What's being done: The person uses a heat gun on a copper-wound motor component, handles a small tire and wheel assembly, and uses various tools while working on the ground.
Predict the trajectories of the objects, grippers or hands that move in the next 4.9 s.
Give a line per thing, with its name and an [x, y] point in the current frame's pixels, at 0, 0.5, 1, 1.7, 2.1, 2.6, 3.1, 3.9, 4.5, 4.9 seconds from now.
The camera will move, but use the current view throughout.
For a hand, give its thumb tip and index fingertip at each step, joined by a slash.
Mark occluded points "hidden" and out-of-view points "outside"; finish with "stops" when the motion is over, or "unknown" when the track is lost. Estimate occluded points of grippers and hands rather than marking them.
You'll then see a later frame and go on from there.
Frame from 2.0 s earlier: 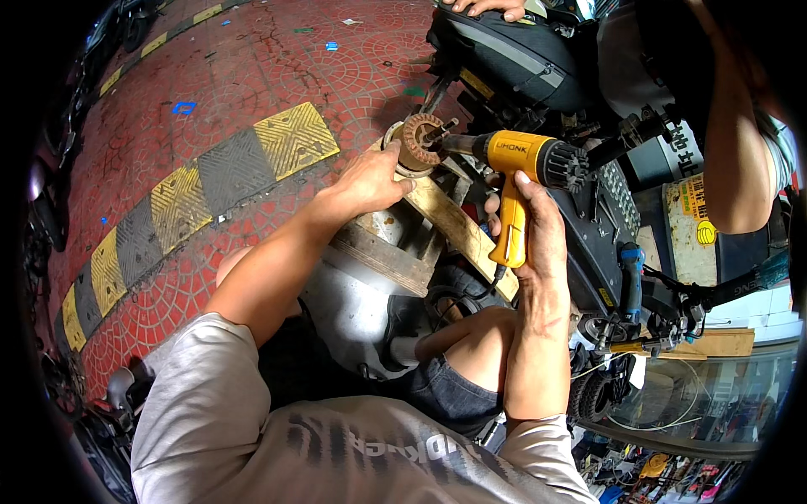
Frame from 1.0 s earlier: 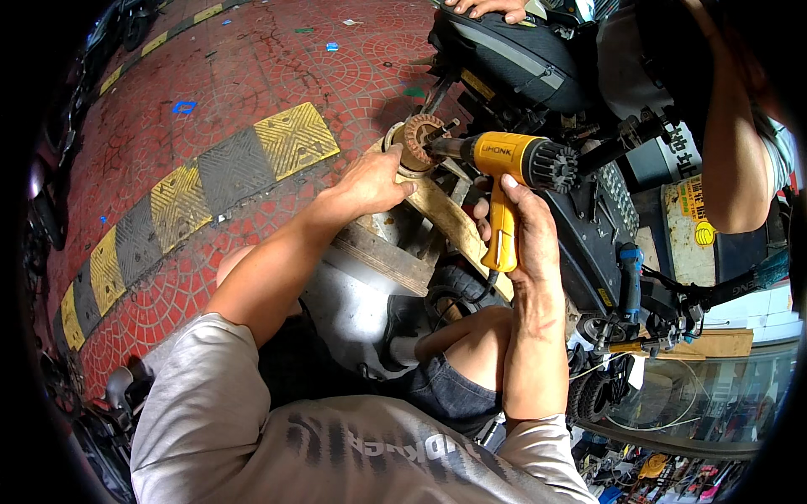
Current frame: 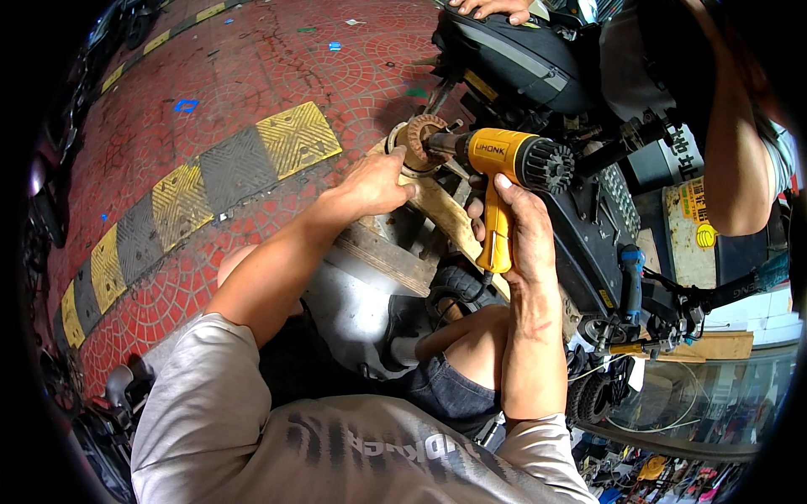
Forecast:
yellow heat gun: [499, 171] [498, 170] [496, 168] [495, 169] [501, 173] [507, 173] [512, 171] [521, 164] [523, 159] [526, 160]
right hand: [500, 177]/[480, 174] [501, 175]/[477, 173] [497, 177]/[476, 165] [496, 176]/[477, 167] [503, 179]/[478, 182] [509, 180]/[483, 185] [517, 180]/[490, 184] [531, 168]/[502, 168] [535, 162]/[505, 159] [539, 162]/[507, 163]

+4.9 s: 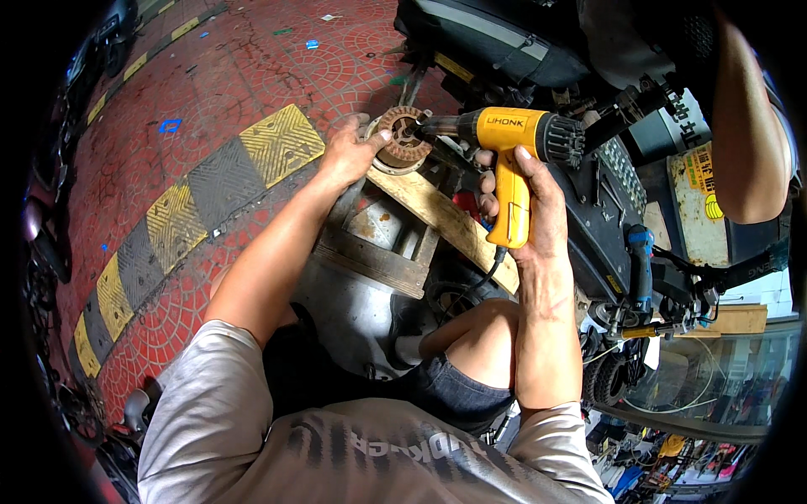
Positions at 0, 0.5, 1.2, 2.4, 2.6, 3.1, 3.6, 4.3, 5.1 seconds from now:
yellow heat gun: [511, 146] [515, 151] [516, 155] [464, 157] [415, 162] [373, 119] [374, 120] [458, 157] [519, 145]
left hand: [387, 132]/[368, 118] [393, 136]/[372, 118] [402, 153]/[377, 118] [390, 161]/[375, 123] [380, 163]/[379, 130] [370, 172]/[366, 141] [368, 172]/[362, 144] [391, 161]/[378, 138] [397, 163]/[380, 135]
right hand: [525, 147]/[490, 152] [530, 152]/[497, 150] [533, 154]/[497, 156] [465, 177]/[443, 178] [402, 174]/[388, 177] [346, 133]/[355, 127] [344, 132]/[354, 136] [462, 153]/[430, 162] [555, 150]/[502, 149]

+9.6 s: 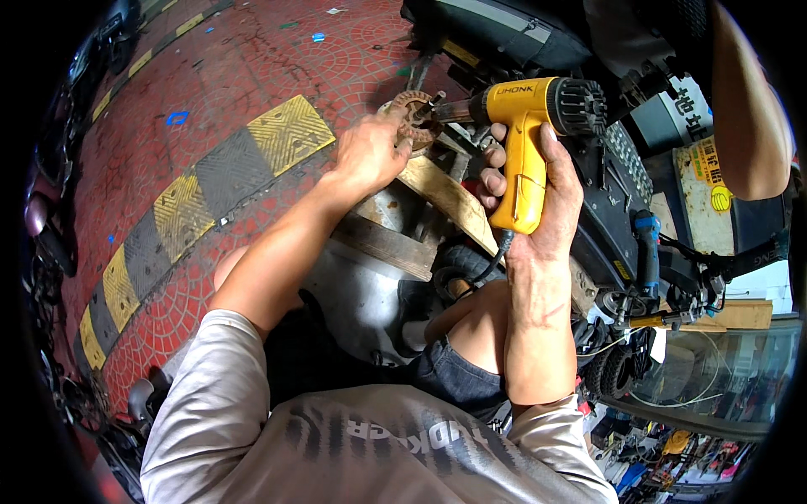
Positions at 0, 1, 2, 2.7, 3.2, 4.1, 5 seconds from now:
yellow heat gun: [521, 120] [510, 119] [485, 107] [461, 98] [460, 98] [465, 102] [469, 109]
copper-wound motor stator: [414, 120] [409, 120] [414, 120] [402, 124] stops
left hand: [407, 142]/[400, 113] [400, 129]/[384, 108] [402, 132]/[385, 110] [401, 132]/[375, 97] [409, 151]/[393, 130] [404, 165]/[385, 125] [410, 164]/[386, 127]
right hand: [557, 128]/[501, 129] [542, 125]/[491, 132] [512, 111]/[467, 118] [483, 100]/[442, 110] [483, 99]/[444, 110] [493, 106]/[446, 115] [498, 113]/[453, 120]

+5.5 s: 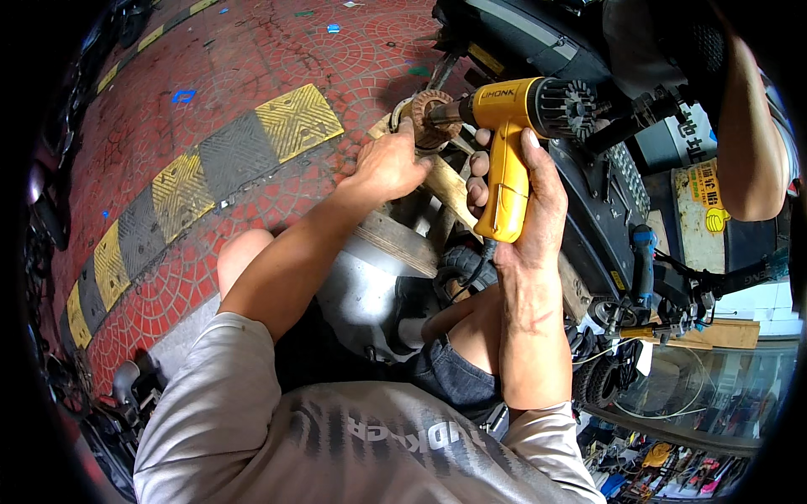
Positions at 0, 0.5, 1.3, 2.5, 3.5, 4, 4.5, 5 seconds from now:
left hand: [426, 163]/[405, 124] [431, 180]/[408, 169] [427, 188]/[410, 182] [419, 181]/[404, 176] [413, 146]/[393, 141] [414, 146]/[394, 143] [415, 149]/[397, 143] [406, 133]/[390, 130]

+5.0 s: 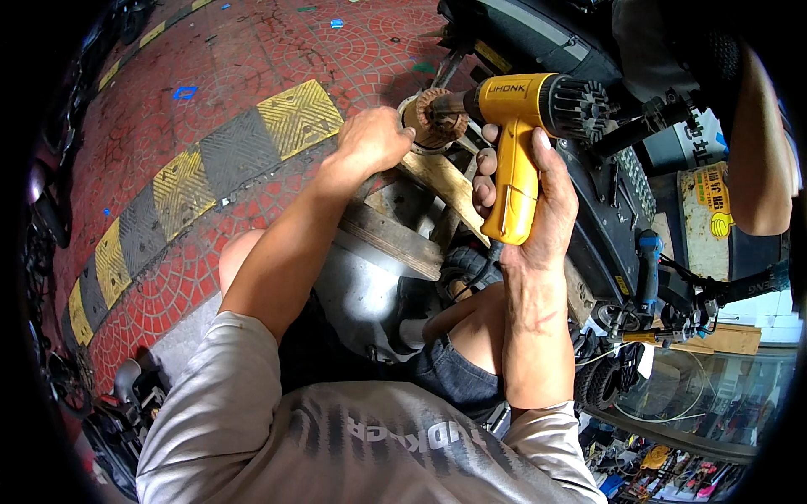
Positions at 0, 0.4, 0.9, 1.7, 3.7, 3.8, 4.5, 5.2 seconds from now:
yellow heat gun: [516, 121] [519, 125] [529, 138] [527, 139] [532, 147] [534, 146] [549, 145] [541, 144]
copper-wound motor stator: [435, 118] [435, 116] [434, 116] [434, 117] [449, 132] stops
left hand: [409, 132]/[392, 128] [409, 104]/[397, 101] [423, 101]/[406, 103] [419, 97]/[407, 99] [385, 196]/[358, 165] stops
right hand: [544, 134]/[503, 121] [547, 139]/[504, 129] [558, 153]/[515, 142] [557, 152]/[510, 148] [552, 159]/[507, 159] [554, 160]/[509, 159] [569, 154]/[531, 148] [561, 156]/[527, 144]

